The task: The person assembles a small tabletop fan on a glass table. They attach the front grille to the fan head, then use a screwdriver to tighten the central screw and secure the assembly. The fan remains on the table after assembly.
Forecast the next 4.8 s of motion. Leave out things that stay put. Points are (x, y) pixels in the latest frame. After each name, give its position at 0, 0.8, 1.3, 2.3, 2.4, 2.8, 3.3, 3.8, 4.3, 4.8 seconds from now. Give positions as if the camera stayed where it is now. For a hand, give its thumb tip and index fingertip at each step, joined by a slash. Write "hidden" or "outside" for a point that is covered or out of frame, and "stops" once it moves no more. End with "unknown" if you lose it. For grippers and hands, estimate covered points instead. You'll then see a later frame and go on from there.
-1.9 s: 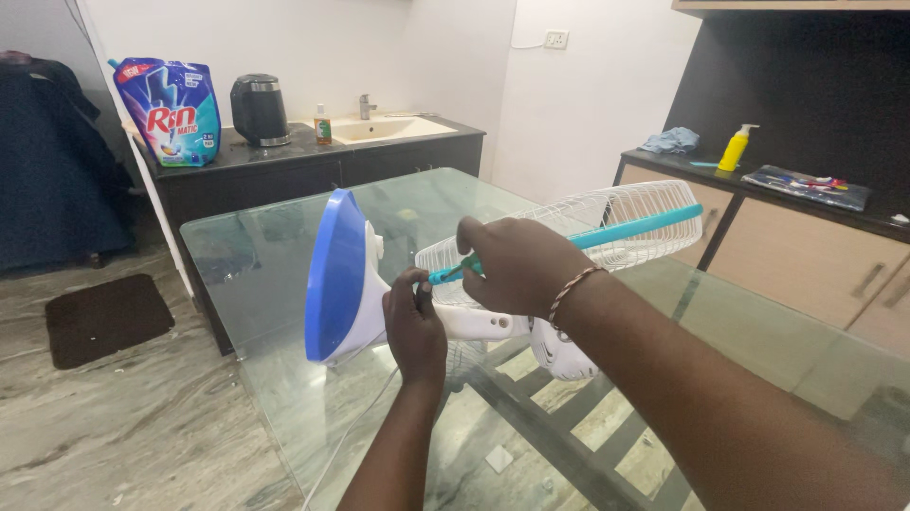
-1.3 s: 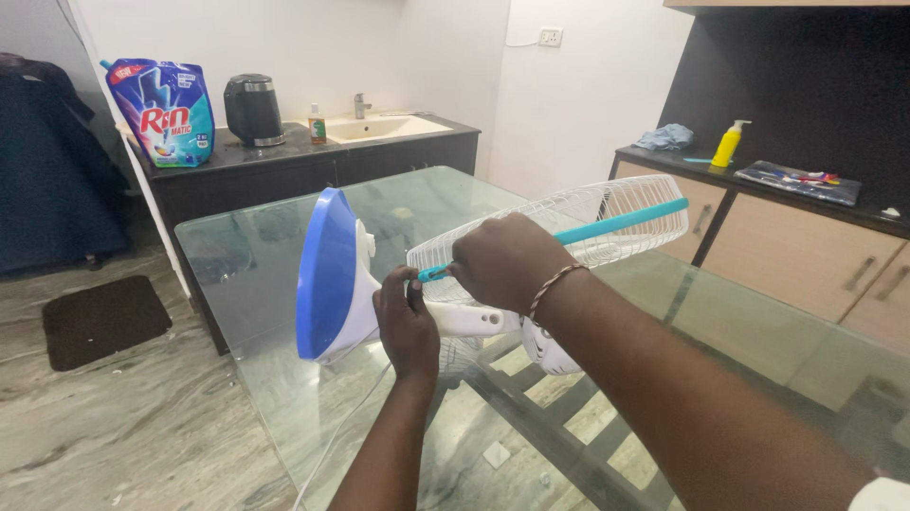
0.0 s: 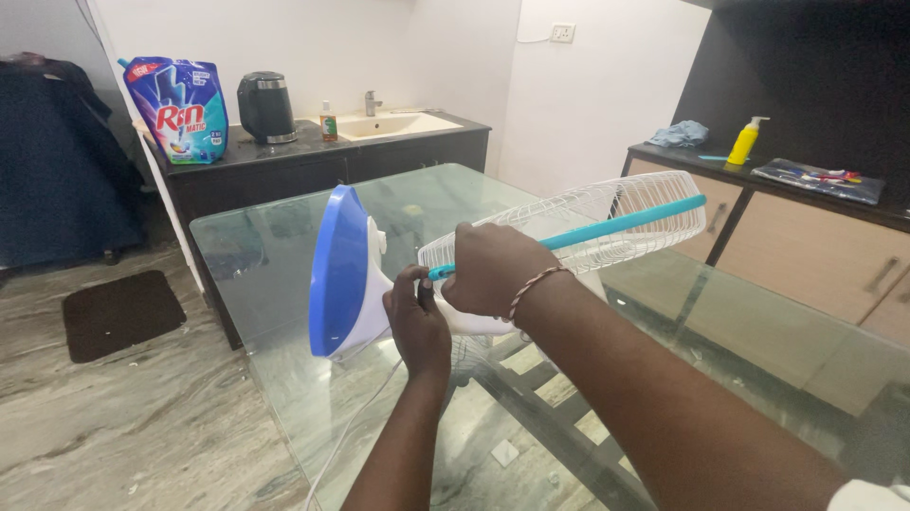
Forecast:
right hand: (460, 279)/(478, 267) (446, 262)/(460, 257) (463, 270)/(465, 265) (457, 274)/(477, 264) (464, 271)/(472, 261) (451, 263)/(465, 265) (446, 263)/(471, 269) (470, 259)/(474, 266) (457, 266)/(479, 274) (466, 270)/(462, 259)

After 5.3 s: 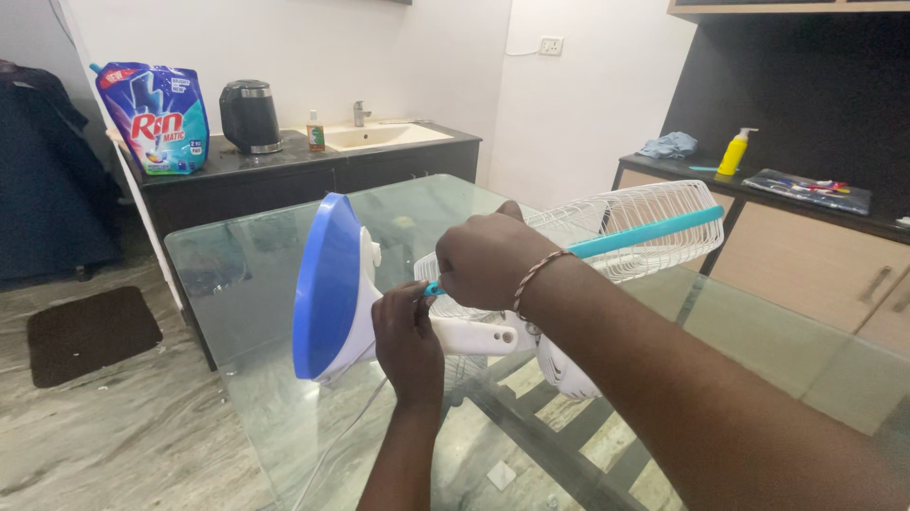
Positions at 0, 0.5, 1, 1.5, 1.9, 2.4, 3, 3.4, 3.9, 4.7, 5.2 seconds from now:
white and blue table fan: (522, 326) (520, 330) (518, 330) (523, 330) (517, 330) (521, 325) (520, 320) (522, 329) (526, 316) (524, 301) (528, 311)
green-handled screwdriver: hidden hidden hidden (445, 277) (449, 275) (453, 273) hidden hidden hidden (555, 424) (559, 429)
left hand: (429, 298)/(424, 289) (430, 296)/(423, 286) (428, 298)/(421, 287) (430, 298)/(421, 287) (428, 298)/(420, 286) (431, 299)/(421, 288) (426, 301)/(419, 286) (425, 300)/(418, 288) (423, 306)/(418, 288) (490, 352)/(486, 334) (485, 367)/(498, 322)
right hand: (451, 280)/(462, 282) (465, 283)/(464, 278) (446, 284)/(471, 288) (457, 274)/(460, 274) (447, 282)/(466, 288) (461, 275)/(462, 275) (444, 289)/(460, 288) (449, 285)/(454, 283) (438, 290)/(459, 288) (540, 415)/(561, 413) (546, 422)/(563, 426)

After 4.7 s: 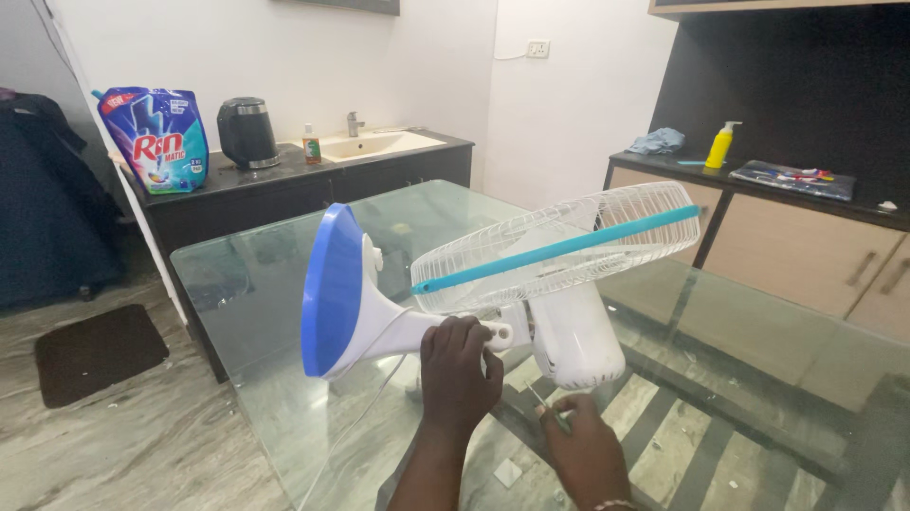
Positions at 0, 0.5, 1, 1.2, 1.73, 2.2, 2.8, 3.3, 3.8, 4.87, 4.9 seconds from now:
white and blue table fan: (520, 301) (525, 310) (513, 347) (515, 364) (486, 379) (486, 388) (488, 392) (482, 384) (482, 383) (506, 372) (507, 372)
green-handled screwdriver: (556, 416) (560, 421) (571, 454) (585, 468) (566, 478) (552, 463) (542, 448) hidden hidden (521, 434) (522, 435)
left hand: (491, 350)/(486, 333) (487, 365)/(497, 322) (497, 423)/(494, 382) (506, 447)/(499, 404) (484, 466)/(469, 416) (486, 470)/(470, 423) (490, 477)/(473, 424) (488, 474)/(471, 425) (487, 473)/(468, 426) (504, 473)/(489, 432) (505, 474)/(490, 431)
right hand: (541, 408)/(561, 405) (548, 415)/(564, 418) (553, 448)/(565, 442) (572, 476)/(581, 454) (562, 488)/(560, 458) (545, 472)/(540, 454) (536, 451)/(535, 437) (485, 430)/(503, 427) (501, 462)/(504, 440) (527, 424)/(552, 421) (527, 434)/(550, 426)

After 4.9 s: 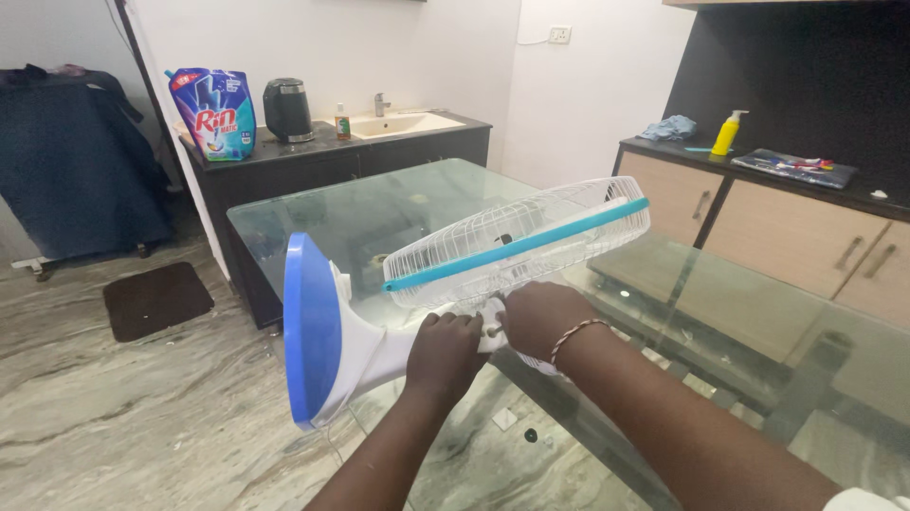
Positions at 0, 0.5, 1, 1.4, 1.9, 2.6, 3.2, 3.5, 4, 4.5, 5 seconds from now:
white and blue table fan: (492, 290) (485, 299) (484, 307) stops
green-handled screwdriver: (499, 329) (498, 336) (497, 342) (496, 347) (491, 349) (495, 350) hidden hidden hidden (505, 361) (600, 324)
left hand: (487, 358)/(478, 329) (488, 364)/(477, 335) (485, 372)/(473, 340) (483, 367)/(471, 336) (485, 371)/(471, 335) (484, 370)/(472, 339) (474, 358)/(472, 347) stops
right hand: (501, 326)/(520, 326) (507, 331)/(510, 334) (496, 345)/(498, 344) (502, 338)/(520, 341) (511, 352)/(518, 351) (497, 349)/(518, 342) (492, 356)/(493, 350) (489, 349)/(495, 350) (496, 354)/(502, 359) (510, 366)/(516, 372) (585, 322)/(593, 307)

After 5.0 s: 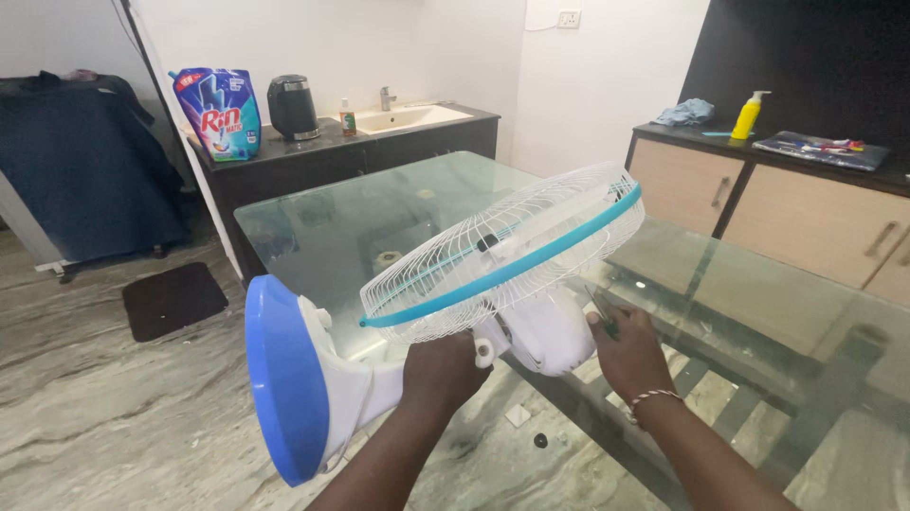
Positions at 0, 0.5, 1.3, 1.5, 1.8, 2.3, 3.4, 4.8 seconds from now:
white and blue table fan: (486, 309) (491, 291) (472, 201) (457, 204) (446, 215) (386, 238) (367, 229) (367, 211)
green-handled screwdriver: (606, 319) (601, 322) (649, 133) (589, 99) (556, 124) (408, 144) (383, 126) (412, 87)
left hand: (486, 360)/(469, 350) (481, 358)/(458, 352) (531, 272)/(486, 278) (535, 264)/(499, 280) (528, 270)/(496, 286) (472, 269)/(448, 288) (468, 268)/(448, 281) (470, 272)/(445, 268)
right hand: (590, 318)/(598, 301) (578, 312)/(575, 304) (617, 131)/(619, 113) (570, 110)/(580, 96) (535, 132)/(543, 109) (400, 160)/(413, 120) (375, 139)/(383, 129) (383, 88)/(401, 99)

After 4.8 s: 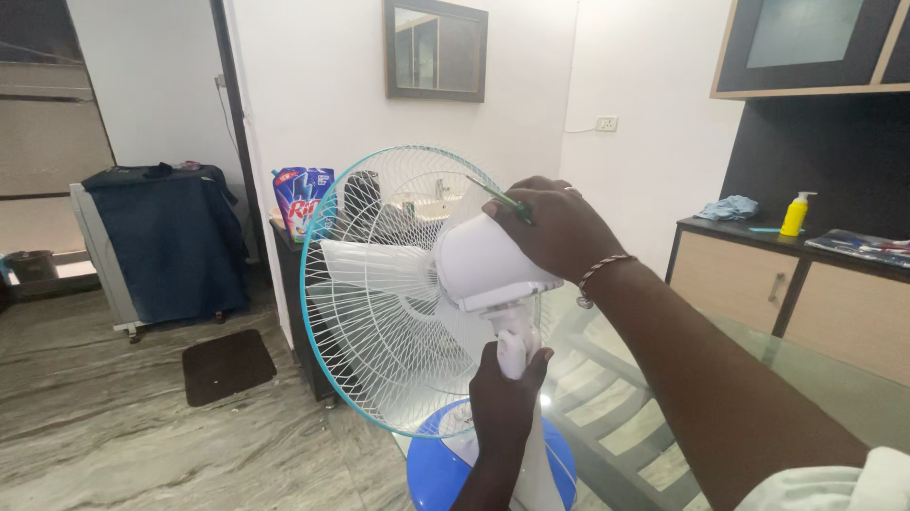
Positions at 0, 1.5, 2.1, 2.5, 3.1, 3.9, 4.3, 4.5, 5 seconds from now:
white and blue table fan: (464, 295) (480, 306) (503, 296) (508, 307) (518, 299) stops
green-handled screwdriver: (512, 204) (593, 361) (619, 355) (631, 364) (599, 348) (592, 335) stops
left hand: (546, 353)/(521, 349) (566, 361)/(526, 354) (604, 328)/(556, 327) (601, 335)/(556, 326) (611, 331)/(565, 321) (614, 333)/(567, 319) (610, 334)/(565, 320) (580, 327)/(572, 322) (561, 323)/(572, 324)
right hand: (493, 206)/(500, 211) (569, 348)/(552, 351) (600, 347)/(613, 332) (618, 366)/(660, 355) (603, 362)/(604, 346) (597, 345)/(600, 340) (597, 341)/(597, 336) (593, 338)/(582, 340) (589, 349)/(582, 353)

